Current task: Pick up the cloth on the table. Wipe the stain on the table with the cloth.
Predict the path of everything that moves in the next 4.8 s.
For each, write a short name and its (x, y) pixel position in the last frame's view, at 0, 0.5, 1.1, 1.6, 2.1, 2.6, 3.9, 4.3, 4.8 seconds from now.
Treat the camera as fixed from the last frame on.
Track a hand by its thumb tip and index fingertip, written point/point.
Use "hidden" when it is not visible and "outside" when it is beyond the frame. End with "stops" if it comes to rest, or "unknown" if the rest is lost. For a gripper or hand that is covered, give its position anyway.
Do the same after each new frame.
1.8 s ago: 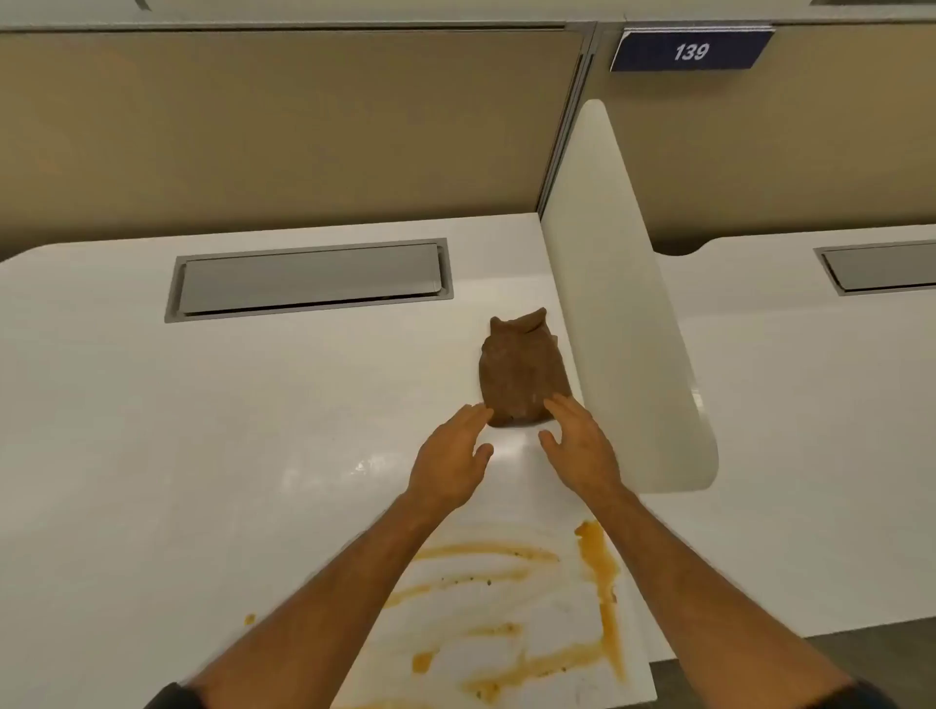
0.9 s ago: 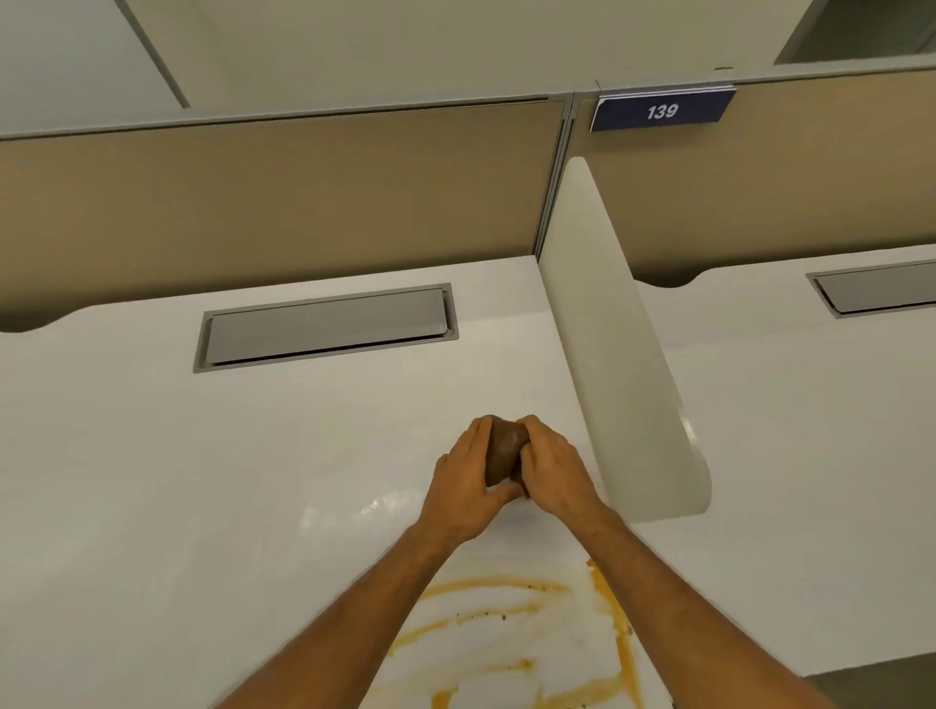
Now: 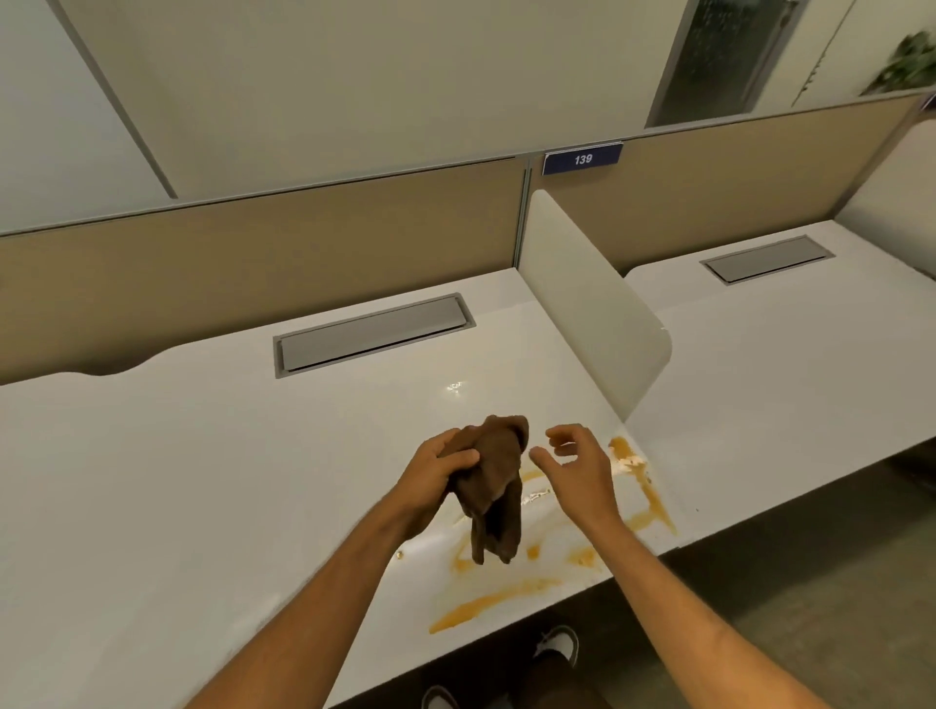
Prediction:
brown cloth: (494, 482) (496, 507) (507, 545) (538, 504) (513, 498) (427, 505) (522, 540) (489, 556) (470, 624)
left hand: (478, 454)/(487, 443) (475, 465)/(468, 441) (486, 510)/(487, 494) (406, 587)/(370, 546) (402, 592)/(369, 553) (402, 591)/(359, 555) (416, 608)/(385, 557) (413, 604)/(388, 556) (404, 598)/(384, 554)
right hand: (530, 451)/(545, 433) (487, 489)/(487, 470) (504, 523)/(502, 503) (531, 493)/(547, 474) (478, 509)/(495, 472) (411, 529)/(398, 492) (501, 548)/(504, 506) (470, 591)/(463, 545) (461, 628)/(458, 588)

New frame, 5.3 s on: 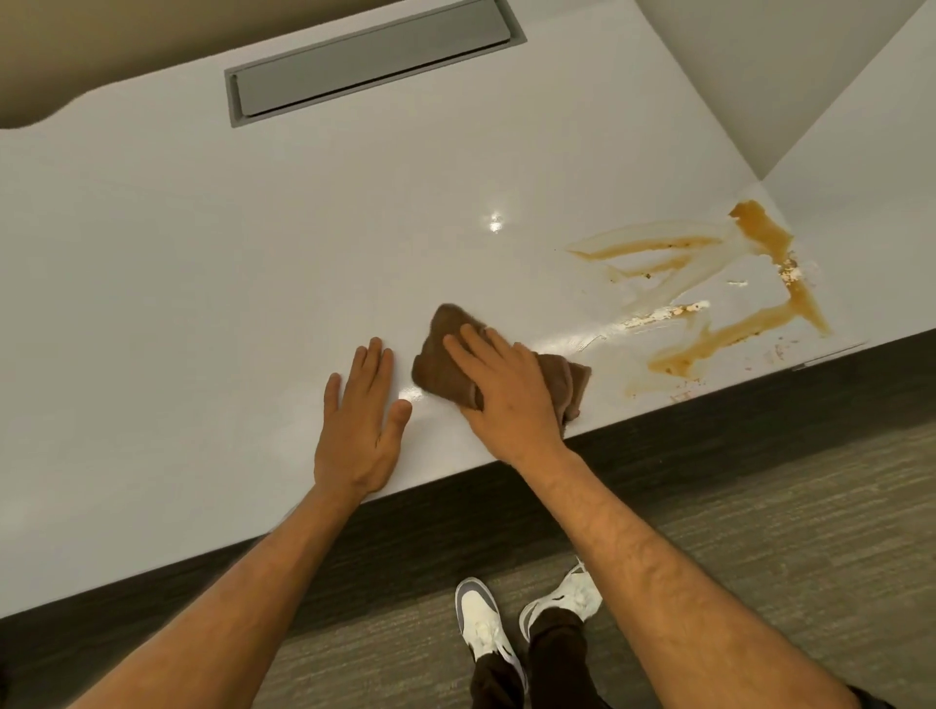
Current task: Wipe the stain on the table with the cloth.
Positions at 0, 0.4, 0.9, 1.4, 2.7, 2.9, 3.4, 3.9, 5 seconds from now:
brown cloth: (490, 370) (576, 407) (677, 336) (606, 312) (551, 292) (558, 338) (640, 408) (618, 380) (643, 377)
left hand: (403, 396)/(383, 349) (412, 402)/(384, 350) (488, 343)/(458, 289) (487, 343)/(458, 287) (488, 338)/(461, 287) (482, 333)/(459, 288) (487, 339)/(459, 287) stops
right hand: (461, 403)/(453, 343) (566, 437)/(568, 380) (650, 355)/(687, 300) (556, 339)/(569, 282) (516, 318)/(509, 261) (527, 363)/(511, 322) (644, 418)/(653, 362) (599, 420)/(613, 356) (619, 416)/(635, 361)

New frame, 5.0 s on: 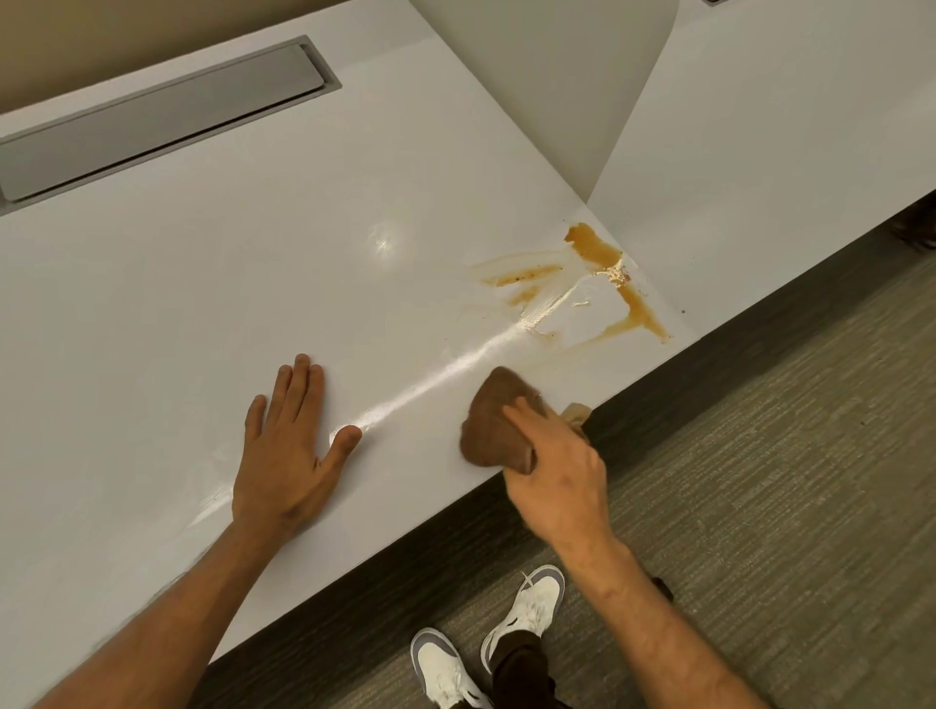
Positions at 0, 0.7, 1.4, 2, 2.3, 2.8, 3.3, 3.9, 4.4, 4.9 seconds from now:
brown cloth: (512, 422) (556, 354) (441, 517) (551, 333) (498, 309) (510, 253) (448, 295) (437, 520) (397, 492) (586, 367)
left hand: (349, 425)/(310, 366) (351, 424)/(311, 366) (331, 418)/(308, 368) (344, 423)/(310, 367) (345, 423)/(311, 367) (349, 422)/(311, 365) (349, 421)/(311, 365) (332, 416)/(311, 368) (325, 418)/(308, 369) (392, 405)/(369, 346)
right hand: (498, 468)/(502, 408) (531, 374)/(562, 320) (443, 540)/(404, 497) (531, 306)/(551, 284) (464, 307)/(472, 258) (494, 262)/(510, 214) (435, 328)/(417, 271) (444, 555)/(396, 513) (380, 534)/(347, 491) (579, 367)/(583, 320)

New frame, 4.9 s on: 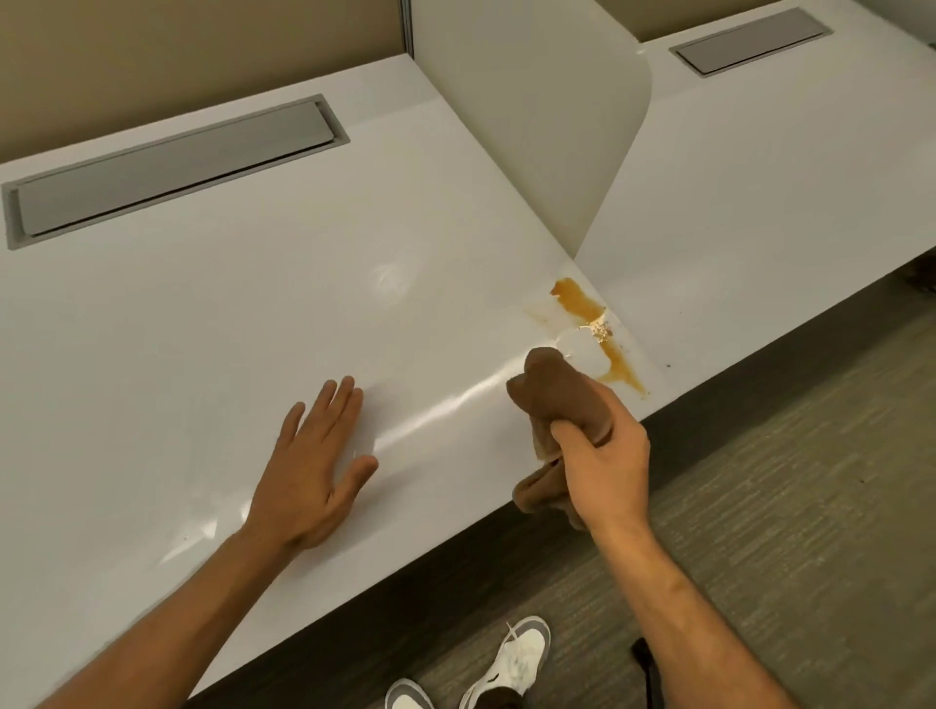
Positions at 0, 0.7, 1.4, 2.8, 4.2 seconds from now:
brown cloth: (560, 424) (522, 332) (641, 267) (505, 399) (464, 309)
left hand: (369, 452)/(353, 390) (426, 389)/(403, 340) (417, 385)/(403, 340) (414, 384)/(402, 342) (420, 378)/(378, 327)
right hand: (554, 423)/(558, 378) (492, 339)/(507, 286) (642, 273)/(629, 234) (475, 428)/(465, 373) (439, 342)/(431, 290)

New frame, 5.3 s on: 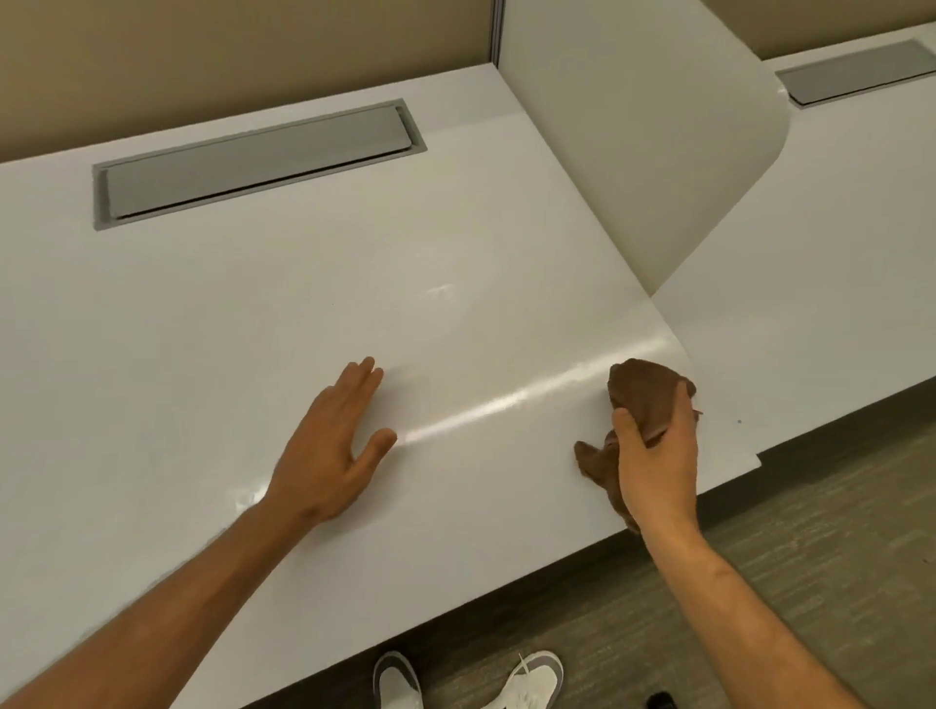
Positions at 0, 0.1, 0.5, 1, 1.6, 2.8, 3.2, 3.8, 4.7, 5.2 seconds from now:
brown cloth: (639, 428) (629, 420) (543, 310) (331, 304) (439, 516) (605, 547) (733, 605) (684, 539) (600, 574) (486, 617)
left hand: (381, 432)/(363, 370) (345, 443)/(325, 381) (346, 444)/(324, 383) (332, 436)/(287, 371) (339, 450)/(322, 383) (646, 442)/(638, 388) (659, 466)/(654, 406) (654, 468)/(654, 407) (640, 453)/(653, 405) (641, 455)/(651, 405)
right hand: (609, 411)/(658, 385) (591, 402)/(656, 378) (505, 292)/(552, 267) (311, 343)/(293, 295) (442, 574)/(396, 541) (576, 586)/(581, 523) (731, 594)/(749, 569) (683, 523)/(715, 522) (594, 565)/(627, 558) (458, 612)/(522, 606)

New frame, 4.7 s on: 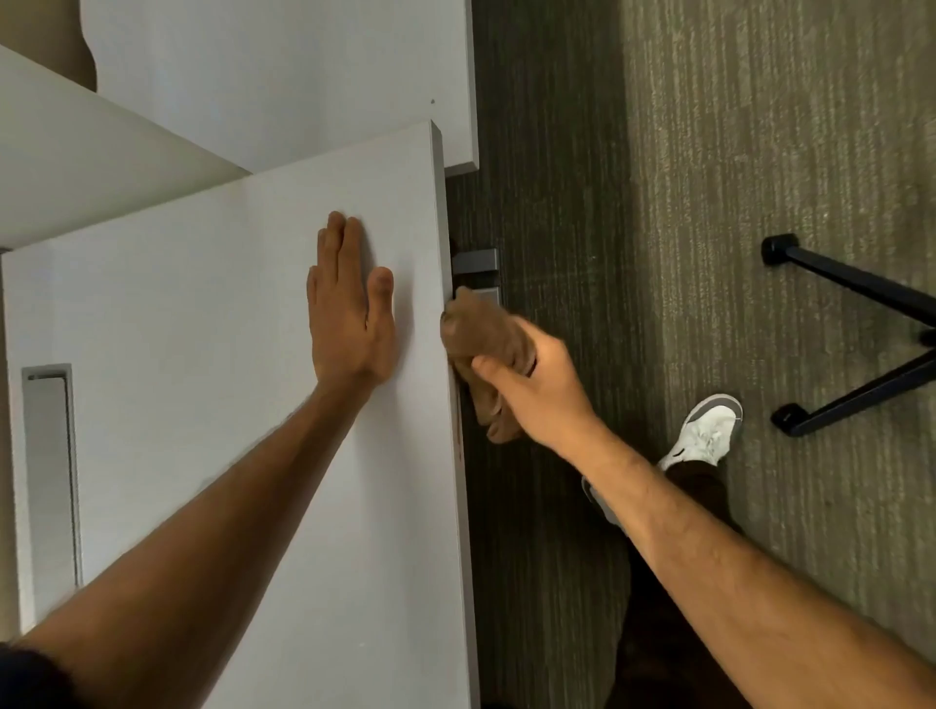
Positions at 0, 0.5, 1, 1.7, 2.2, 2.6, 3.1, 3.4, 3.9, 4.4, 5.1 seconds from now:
brown cloth: (487, 354) (466, 502) (500, 377) (443, 362) (515, 233) (439, 353) (427, 185) (422, 147) (425, 111) (387, 90) (285, 161)
left hand: (375, 265)/(342, 223) (375, 265)/(343, 225) (378, 267)/(344, 226) (368, 266)/(345, 226) (361, 265)/(343, 227) (369, 263)/(346, 223) (365, 258)/(345, 220) (372, 259)/(326, 218) (316, 176)/(265, 189) (328, 183)/(273, 190) (328, 188)/(268, 187)
right hand: (478, 355)/(479, 319) (447, 531)/(475, 457) (493, 387)/(495, 353) (410, 390)/(460, 315) (500, 233)/(529, 204) (414, 386)/(460, 320) (418, 222)/(446, 146) (414, 197)/(431, 112) (417, 109)/(404, 78) (380, 95)/(354, 89) (271, 155)/(257, 170)

